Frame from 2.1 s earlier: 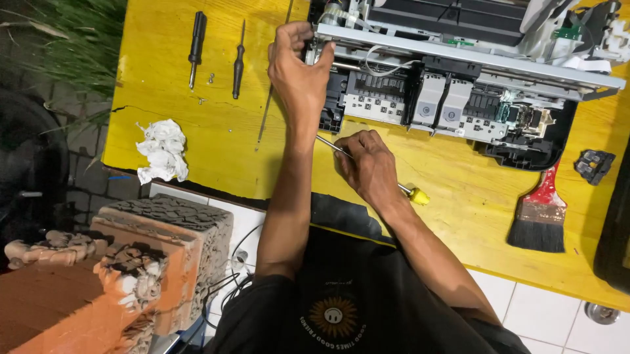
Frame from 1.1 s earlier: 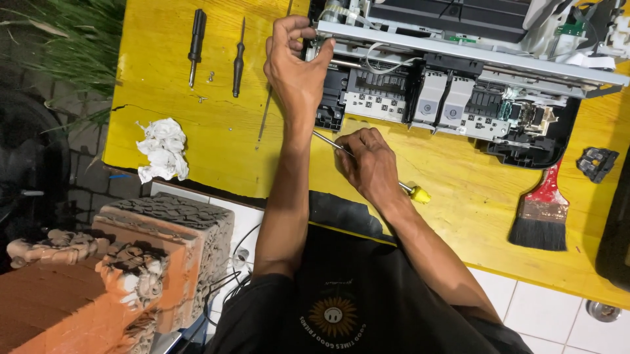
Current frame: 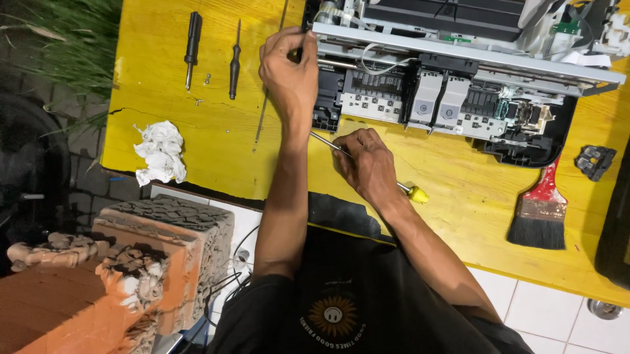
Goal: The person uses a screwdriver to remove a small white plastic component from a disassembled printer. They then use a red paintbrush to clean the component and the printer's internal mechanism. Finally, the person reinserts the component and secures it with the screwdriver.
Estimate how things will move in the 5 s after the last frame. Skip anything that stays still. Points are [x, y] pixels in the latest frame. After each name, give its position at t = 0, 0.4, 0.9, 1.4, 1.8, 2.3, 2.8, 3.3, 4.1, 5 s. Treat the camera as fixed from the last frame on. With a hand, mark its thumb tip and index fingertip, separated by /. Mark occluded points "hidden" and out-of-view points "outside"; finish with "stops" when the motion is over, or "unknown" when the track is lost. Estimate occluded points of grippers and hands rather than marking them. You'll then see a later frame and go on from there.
small white plastic component: hidden hidden hidden hidden hidden [317, 42] [320, 42] [320, 42] [321, 41] [303, 123]
left hand: [311, 37]/[312, 46] [312, 37]/[314, 42] [311, 40]/[310, 45] [313, 39]/[311, 42] [311, 35]/[312, 41] [314, 41]/[310, 42] [317, 45]/[314, 39] [312, 42]/[312, 38] [308, 40]/[311, 40] [297, 127]/[293, 120]

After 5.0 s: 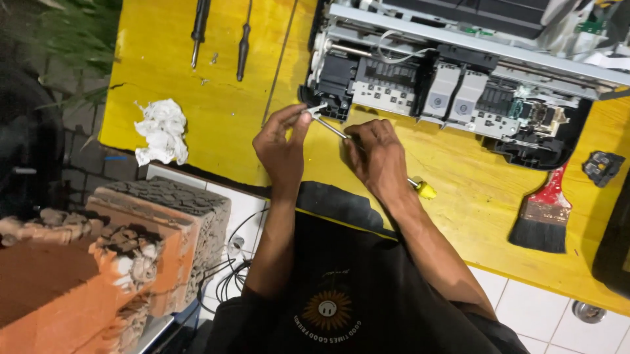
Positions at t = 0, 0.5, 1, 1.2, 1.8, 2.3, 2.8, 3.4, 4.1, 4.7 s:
small white plastic component: [313, 110] [332, 137] [349, 138] [366, 144] [391, 159] [434, 161] [458, 154] [515, 116] [563, 49] hidden
red paintbrush with black bristles: [547, 206] [547, 206] [547, 206] [547, 206] [547, 206] [547, 206] [547, 206] [552, 201] outside outside
left hand: [307, 114]/[303, 106] [327, 141]/[326, 136] [348, 145]/[342, 129] [365, 152]/[359, 132] [392, 161]/[397, 149] [434, 171]/[447, 158] [446, 160]/[464, 150] [499, 120]/[515, 122] [546, 61]/[559, 56] [536, 45]/[557, 18]
right hand: [348, 143]/[348, 134] [336, 143]/[335, 132] [358, 142]/[357, 132] [374, 145]/[373, 134] [393, 175]/[397, 166] [419, 186]/[431, 174] [529, 208]/[578, 188] [515, 215]/[589, 197] outside outside

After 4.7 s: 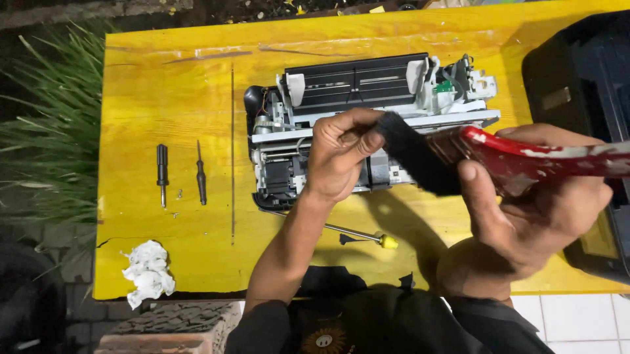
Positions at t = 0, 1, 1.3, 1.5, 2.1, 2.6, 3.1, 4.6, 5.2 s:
small white plastic component: hidden hidden [372, 138] [377, 143] [365, 132] [368, 149] [365, 144] hidden [355, 125]
red paintbrush with black bristles: [472, 149] [466, 161] [484, 176] [505, 176] [497, 165] [464, 156] [447, 155] [437, 116] [471, 105]
left hand: [381, 140]/[384, 122] [373, 151]/[375, 131] [372, 148]/[378, 131] [380, 157]/[388, 138] [367, 151]/[362, 123] [379, 163]/[371, 139] [378, 157]/[367, 135] [367, 138]/[371, 114] [362, 134]/[359, 96]
right hand: [465, 157]/[524, 156] [453, 167]/[507, 142] [472, 187]/[510, 183] [489, 185]/[542, 164] [488, 174]/[528, 147] [457, 161]/[495, 140] [446, 163]/[455, 152] [432, 131]/[450, 102] [463, 120]/[498, 88]

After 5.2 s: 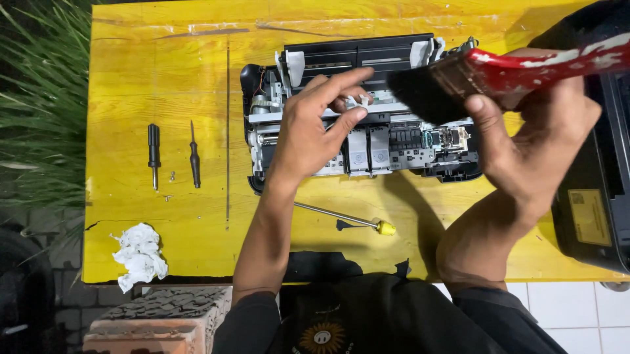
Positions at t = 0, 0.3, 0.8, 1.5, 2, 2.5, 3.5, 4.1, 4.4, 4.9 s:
small white plastic component: [356, 102] [352, 107] [348, 100] [341, 90] [348, 100] [347, 107] [344, 123] [340, 124] [338, 124] [341, 115]
red paintbrush with black bristles: [482, 77] [423, 103] [423, 98] [418, 108] [424, 103] [418, 114] [436, 140] [425, 141] [426, 120] [430, 127]
left hand: [364, 113]/[362, 71] [357, 115]/[345, 58] [361, 117]/[359, 72] [349, 108]/[342, 70] [344, 108]/[344, 86] [348, 112]/[350, 104] [347, 123]/[351, 99] [337, 121]/[342, 114] [324, 122]/[328, 118] [334, 125]/[337, 101]
right hand: [471, 95]/[509, 63] [428, 114]/[435, 92] [424, 109]/[436, 87] [421, 120]/[436, 104] [422, 119]/[434, 92] [426, 126]/[433, 106] [456, 146]/[448, 126] [431, 145]/[437, 135] [433, 124]/[439, 107] [436, 135]/[461, 117]

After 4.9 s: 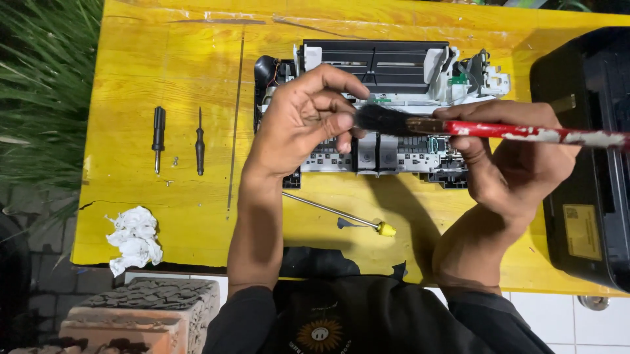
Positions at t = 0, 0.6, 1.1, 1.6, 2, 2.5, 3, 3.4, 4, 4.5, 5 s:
small white plastic component: [364, 110] [370, 98] [368, 101] [365, 103] [356, 113] [364, 111] [368, 113] [367, 108] [382, 107] [367, 84] [385, 98]
red paintbrush with black bristles: [453, 128] [513, 111] [452, 124] [502, 123] [457, 130] [447, 155] [486, 159] [478, 122] [513, 116] [462, 114] [496, 111]
left hand: [357, 119]/[362, 96] [366, 107]/[374, 86] [368, 111]/[376, 99] [360, 94]/[359, 99] [352, 99]/[354, 101] [357, 113]/[359, 106] [362, 110]/[367, 101] [362, 101]/[367, 69] [373, 111]/[374, 96] [369, 101]/[368, 69] [386, 112]/[382, 82]
right hand: [458, 137]/[485, 120] [493, 130]/[531, 102] [456, 136]/[487, 119] [489, 134]/[513, 115] [462, 136]/[477, 118] [457, 169]/[460, 140] [486, 153]/[505, 138] [488, 131]/[503, 115] [497, 131]/[534, 111] [459, 125]/[482, 107] [487, 123]/[517, 100]

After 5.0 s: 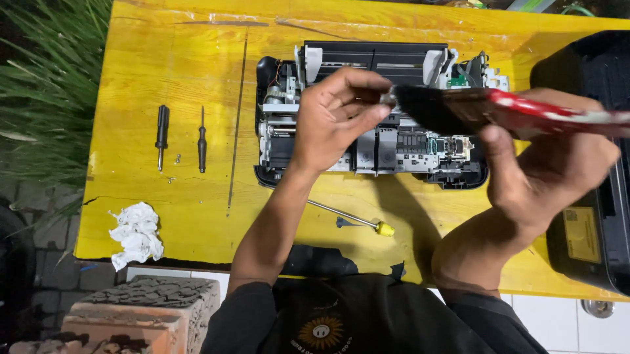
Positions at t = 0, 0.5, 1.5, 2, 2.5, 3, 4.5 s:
small white plastic component: [388, 98] [378, 86] [371, 88] [368, 89] [382, 100] [397, 106] [381, 112]
red paintbrush with black bristles: [497, 111] [487, 107] [464, 104] [507, 99] [513, 94] [531, 91] [497, 112]
left hand: [389, 112]/[385, 82] [380, 102]/[380, 70] [376, 109]/[377, 80] [381, 101]/[384, 86] [387, 117]/[387, 93] [386, 129]/[396, 94] [376, 117]/[380, 108]
right hand: [488, 122]/[518, 101] [479, 119]/[504, 91] [454, 118]/[479, 102] [490, 118]/[531, 84] [490, 114]/[543, 75] [507, 116]/[560, 77] [495, 123]/[518, 102]

